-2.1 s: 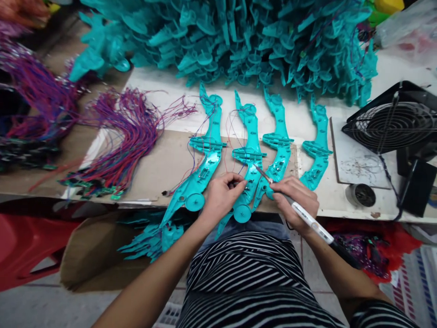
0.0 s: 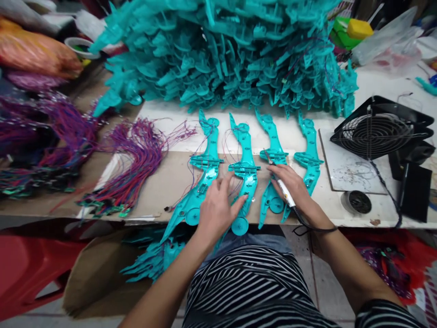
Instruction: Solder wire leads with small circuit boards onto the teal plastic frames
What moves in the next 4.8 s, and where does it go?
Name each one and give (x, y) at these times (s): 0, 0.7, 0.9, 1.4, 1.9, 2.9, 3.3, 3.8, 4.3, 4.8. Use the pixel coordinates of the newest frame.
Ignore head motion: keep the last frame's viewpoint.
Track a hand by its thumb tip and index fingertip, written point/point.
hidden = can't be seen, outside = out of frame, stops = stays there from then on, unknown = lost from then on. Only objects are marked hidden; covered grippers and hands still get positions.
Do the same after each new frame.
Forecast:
white soldering iron: (284, 190) (288, 188) (280, 188) (277, 192) stops
teal plastic frame: (247, 169) (208, 160) (204, 160) stops
left hand: (245, 194)/(236, 174) (207, 188)/(208, 169) (203, 186)/(196, 167) (118, 178)/(122, 179) (172, 141)/(166, 131) (170, 120)/(174, 123) (213, 107)/(211, 107) (97, 168)/(104, 169) (73, 165)/(75, 176) (85, 174)/(78, 182)
right hand: (272, 178)/(264, 167) (276, 178)/(271, 163) (270, 179)/(265, 165) (265, 182)/(263, 166) (266, 181)/(264, 167) (266, 180)/(262, 167) (266, 179)/(262, 167) (265, 183)/(263, 166) stops

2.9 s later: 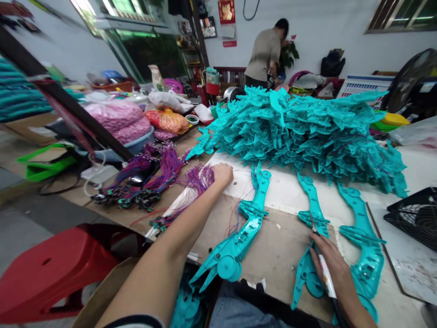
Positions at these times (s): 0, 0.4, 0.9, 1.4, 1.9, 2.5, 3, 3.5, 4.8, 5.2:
left hand: (233, 172)/(234, 174) (267, 168)/(265, 167) (181, 201)/(183, 202) (175, 198)/(170, 205) (177, 205)/(170, 210) (173, 222)/(173, 214) (171, 205)/(166, 204) (173, 206)/(178, 205) (161, 228)/(159, 227) (162, 220)/(158, 217)

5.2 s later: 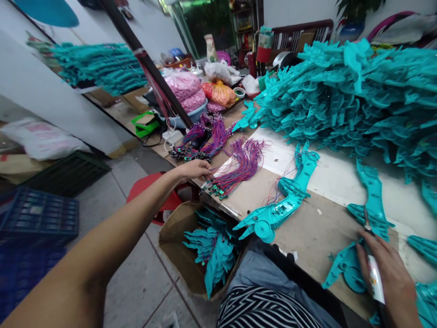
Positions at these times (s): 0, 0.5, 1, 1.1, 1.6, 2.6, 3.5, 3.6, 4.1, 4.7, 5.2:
white soldering iron: (374, 273) (374, 273) (373, 274) (370, 275) (366, 267) outside (421, 233) outside (432, 276) (432, 281) (430, 288)
red-blue wire lead with circuit board: (224, 166) (232, 155) (230, 114) (233, 108) (239, 94) outside (361, 215) (362, 212) (372, 225) (370, 228) (423, 219)
left hand: (214, 177)/(211, 174) (221, 143)/(219, 146) (232, 69)/(233, 74) (228, 64)/(229, 69) (216, 40)/(216, 51) outside/(424, 82) (358, 248)/(338, 244) (354, 247)/(336, 243) (351, 255)/(342, 261) (343, 254)/(335, 258) (403, 264)/(375, 249)
right hand: (357, 247)/(358, 228) (357, 248)/(358, 229) (359, 245)/(358, 228) (358, 245)/(357, 227) (358, 245)/(349, 225) outside (390, 211)/(385, 198) (390, 226)/(388, 211) (382, 243)/(384, 226) (380, 244)/(385, 227) (385, 245)/(394, 234)

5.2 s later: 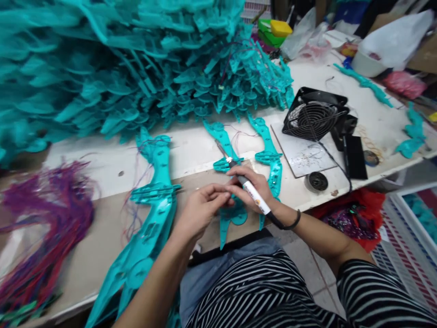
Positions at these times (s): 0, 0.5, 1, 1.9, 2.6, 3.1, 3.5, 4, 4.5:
white soldering iron: (254, 193) (358, 187) (355, 181) (302, 212) (292, 221) (295, 221) (292, 221) (291, 205) (247, 193)
red-blue wire lead with circuit board: (234, 150) (240, 154) (244, 154) (238, 153) (236, 151) (236, 150) (236, 150) (236, 150) (234, 146)
left hand: (238, 192)/(233, 191) (226, 191)/(223, 194) (236, 192)/(228, 194) (239, 185)/(237, 187) (236, 191)/(236, 194) stops
right hand: (227, 187)/(226, 176) (330, 163)/(324, 161) (334, 163)/(326, 164) (273, 196)/(265, 193) (265, 208)/(256, 204) (267, 206)/(257, 203) (263, 207)/(256, 205) (264, 192)/(257, 183) (231, 183)/(223, 180)

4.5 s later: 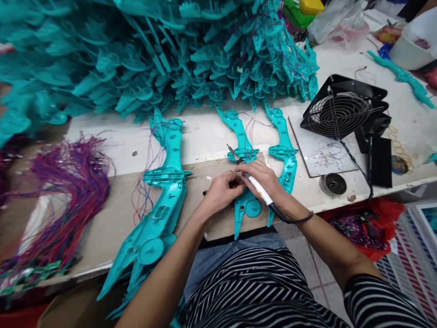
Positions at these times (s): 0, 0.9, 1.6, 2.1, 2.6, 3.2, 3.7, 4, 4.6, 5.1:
white soldering iron: (258, 188) (308, 213) (314, 213) (316, 209) (298, 183) (296, 195) (288, 192) (283, 190) (280, 193) (301, 191)
teal plastic frame: (246, 156) (246, 156) (246, 156) (246, 156) (247, 157) (169, 170) (159, 169) stops
teal plastic frame: (286, 154) (286, 154) (286, 154) (286, 154) (286, 154) (280, 163) (273, 167) (271, 164) (270, 166) (267, 170)
red-blue wire lead with circuit board: (249, 137) (251, 138) (251, 138) (252, 136) (253, 136) (187, 141) (184, 132) stops
red-blue wire lead with circuit board: hidden hidden hidden hidden hidden hidden hidden (47, 219) outside hidden
left hand: (243, 186)/(244, 185) (249, 175)/(248, 177) (249, 175)/(248, 178) (249, 176)/(249, 178) (259, 181)/(243, 161) (181, 208)/(171, 178) (113, 208)/(100, 189) (33, 234)/(29, 236) unknown
right hand: (242, 176)/(233, 171) (278, 193)/(271, 191) (285, 191)/(277, 188) (290, 187)/(283, 181) (287, 170)/(287, 158) (283, 183)/(284, 169) (268, 185)/(277, 163) (263, 184)/(273, 162) (261, 184)/(269, 165) (283, 171)/(284, 152)

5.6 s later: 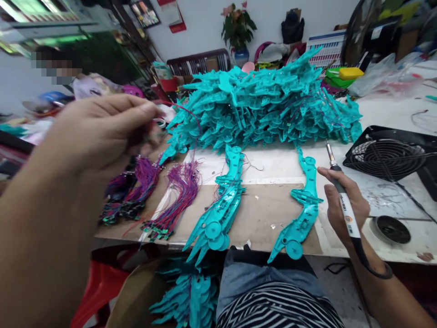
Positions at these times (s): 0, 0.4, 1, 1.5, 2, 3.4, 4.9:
white soldering iron: (348, 213) (363, 208) (325, 202) (325, 218) (326, 219) (379, 286) (377, 289)
red-blue wire lead with circuit board: (184, 109) (297, 177) (296, 181) (296, 183) (296, 187) stops
left hand: (152, 109)/(164, 119) (294, 175)/(278, 180) (300, 202)/(289, 209) (294, 204)/(285, 193) (294, 206)/(294, 206) (297, 223)/(295, 226) (296, 223)/(294, 227)
right hand: (325, 185)/(326, 171) (315, 206)/(313, 184) (306, 187)/(302, 180) (306, 203)/(304, 197) (307, 204)/(305, 198) (334, 253)/(325, 245) (334, 255)/(325, 247)

